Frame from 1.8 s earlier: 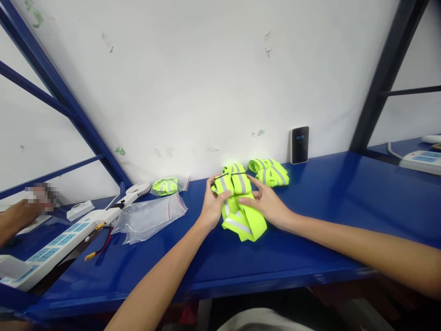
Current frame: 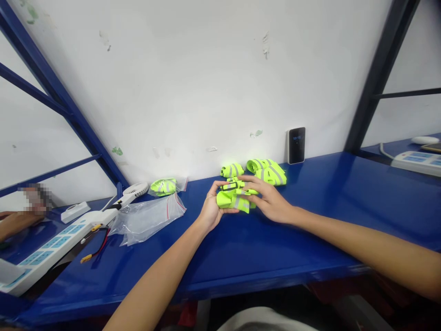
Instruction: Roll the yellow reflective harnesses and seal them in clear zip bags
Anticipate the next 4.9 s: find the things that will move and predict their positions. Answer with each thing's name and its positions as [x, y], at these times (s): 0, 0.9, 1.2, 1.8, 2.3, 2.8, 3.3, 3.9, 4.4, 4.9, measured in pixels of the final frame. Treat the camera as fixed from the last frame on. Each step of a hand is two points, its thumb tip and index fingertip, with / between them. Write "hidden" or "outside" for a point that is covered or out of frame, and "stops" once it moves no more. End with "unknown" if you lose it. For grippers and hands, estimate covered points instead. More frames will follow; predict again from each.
yellow reflective harness: [235, 196] [241, 194] [242, 200] [241, 202] [234, 202] [223, 197] [226, 200] [228, 205] [244, 207] [245, 212]
left hand: [231, 193]/[228, 186] [234, 198]/[232, 187] [233, 192]/[232, 192] [238, 195]/[230, 195] [235, 197]/[226, 196] [223, 188]/[216, 191] [225, 189]/[218, 191] [220, 188]/[219, 185] [181, 209]/[181, 185] [166, 223]/[169, 200]
right hand: [246, 197]/[237, 195] [247, 186]/[246, 187] [246, 187]/[245, 191] [243, 188]/[245, 193] [237, 187]/[232, 180] [225, 182]/[218, 179] [231, 213]/[219, 185] [231, 216]/[223, 194] [249, 220]/[233, 191] [249, 226]/[232, 199]

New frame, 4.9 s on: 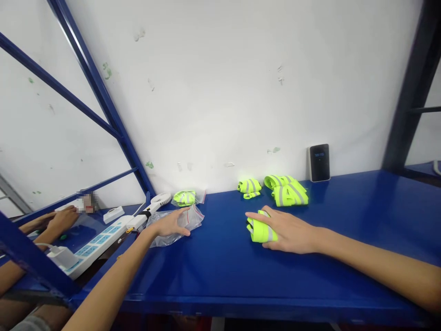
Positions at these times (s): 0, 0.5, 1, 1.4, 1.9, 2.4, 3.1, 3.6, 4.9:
yellow reflective harness: [262, 229] [260, 229] [264, 224] [269, 215] [268, 224] [274, 229] [269, 223] [267, 223] [237, 215]
clear zip bag: [179, 223] [179, 221] [225, 238] [233, 223] [233, 221] [237, 227] [236, 224] [236, 222] [246, 220]
left hand: [187, 232]/[190, 210] [188, 216]/[180, 208] [246, 267]/[249, 221] [263, 239]/[255, 211] [274, 247]/[263, 218] [281, 256]/[277, 215] [266, 253]/[260, 202] [272, 245]/[264, 208] [273, 236]/[281, 207]
right hand: [266, 244]/[249, 214] [263, 244]/[252, 217] [265, 242]/[258, 216] [269, 229]/[265, 209] [273, 238]/[268, 218] [274, 230]/[260, 217] [268, 220]/[261, 208] [262, 219]/[261, 211] [271, 231]/[268, 228]

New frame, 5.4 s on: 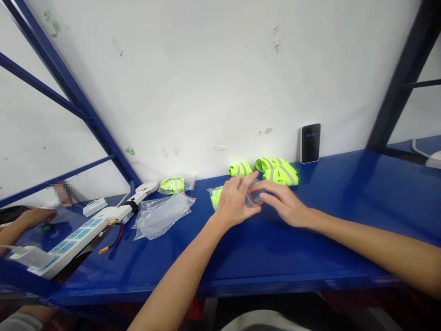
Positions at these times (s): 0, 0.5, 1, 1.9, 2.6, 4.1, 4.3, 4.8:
yellow reflective harness: [219, 198] [250, 201] [258, 214] [256, 225] [252, 224] [256, 225] stops
clear zip bag: [231, 199] [247, 195] [255, 207] [258, 221] [254, 220] [257, 221] stops
left hand: [259, 203]/[257, 174] [224, 173]/[218, 160] [243, 188]/[245, 191] [241, 197]/[240, 197] [240, 206]/[244, 195] [239, 195]/[238, 197] stops
right hand: [262, 196]/[254, 197] [249, 207]/[240, 188] [256, 195]/[246, 199] [257, 197]/[256, 195] [259, 202]/[253, 197] [258, 196]/[257, 197] [259, 196]/[258, 197] [260, 195]/[261, 197]

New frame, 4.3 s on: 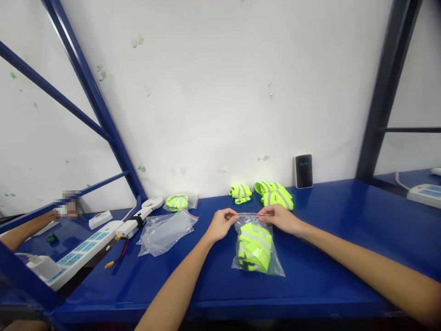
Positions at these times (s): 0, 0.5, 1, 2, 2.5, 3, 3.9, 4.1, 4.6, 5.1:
yellow reflective harness: [254, 247] [256, 245] [257, 248] [252, 247] [251, 246] [204, 199] stops
clear zip bag: [255, 245] [257, 243] [258, 245] [253, 244] [252, 243] [207, 199] stops
yellow reflective harness: [240, 192] [240, 192] [240, 192] [240, 192] [240, 192] [240, 192] [238, 193] [236, 202] [247, 232] [248, 230]
clear zip bag: [167, 232] [167, 232] [167, 232] [167, 232] [167, 232] [167, 231] [193, 231] [191, 231] stops
left hand: [241, 216]/[239, 218] [242, 216]/[240, 218] [243, 216]/[243, 218] [236, 212]/[236, 217] [233, 211]/[234, 215] [202, 209]/[203, 200] [214, 234]/[219, 224] [215, 235]/[217, 228] [241, 240]/[249, 220] [236, 215]/[240, 202]
right hand: [258, 218]/[257, 219] [259, 218]/[260, 220] [249, 217]/[249, 219] [254, 216]/[260, 220] [255, 217]/[273, 215] [268, 243]/[244, 231] [236, 194]/[233, 187] [237, 205]/[233, 196] [260, 238]/[238, 218] [254, 224]/[247, 207]

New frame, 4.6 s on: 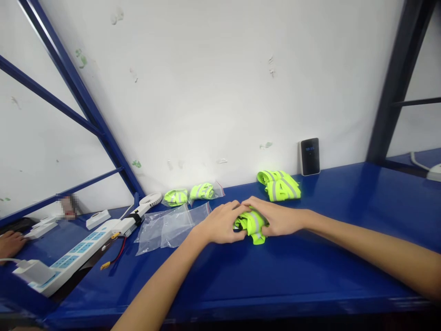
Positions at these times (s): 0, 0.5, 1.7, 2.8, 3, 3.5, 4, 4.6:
yellow reflective harness: [251, 224] [252, 222] [244, 248] [273, 247] [268, 246] [262, 254] [264, 248] [262, 249]
left hand: [245, 234]/[252, 212] [238, 206]/[242, 193] [231, 196]/[234, 199] [241, 213]/[246, 197] [235, 199]/[234, 199] [239, 202]/[256, 209] [246, 212]/[245, 194] [241, 206]/[241, 205]
right hand: [265, 231]/[241, 210] [258, 216]/[249, 198] [261, 220]/[242, 210] [255, 198]/[254, 183] [258, 208]/[252, 185] [262, 203]/[251, 196] [259, 195]/[253, 189] [259, 211]/[248, 197]

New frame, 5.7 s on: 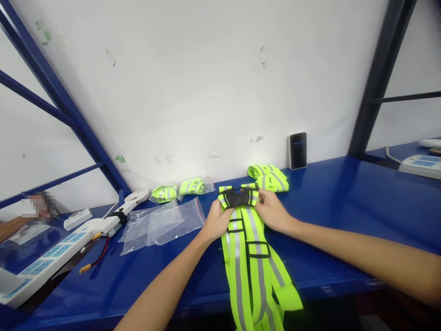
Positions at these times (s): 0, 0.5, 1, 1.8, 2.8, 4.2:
left hand: [235, 205]/[239, 199] [235, 205]/[229, 186] [232, 205]/[225, 190] [238, 205]/[225, 186] [234, 199]/[229, 193] [233, 198]/[228, 191]
right hand: [244, 201]/[238, 195] [242, 205]/[244, 178] [239, 207]/[236, 192] [244, 198]/[238, 184] [244, 199]/[238, 194] [243, 202]/[237, 195]

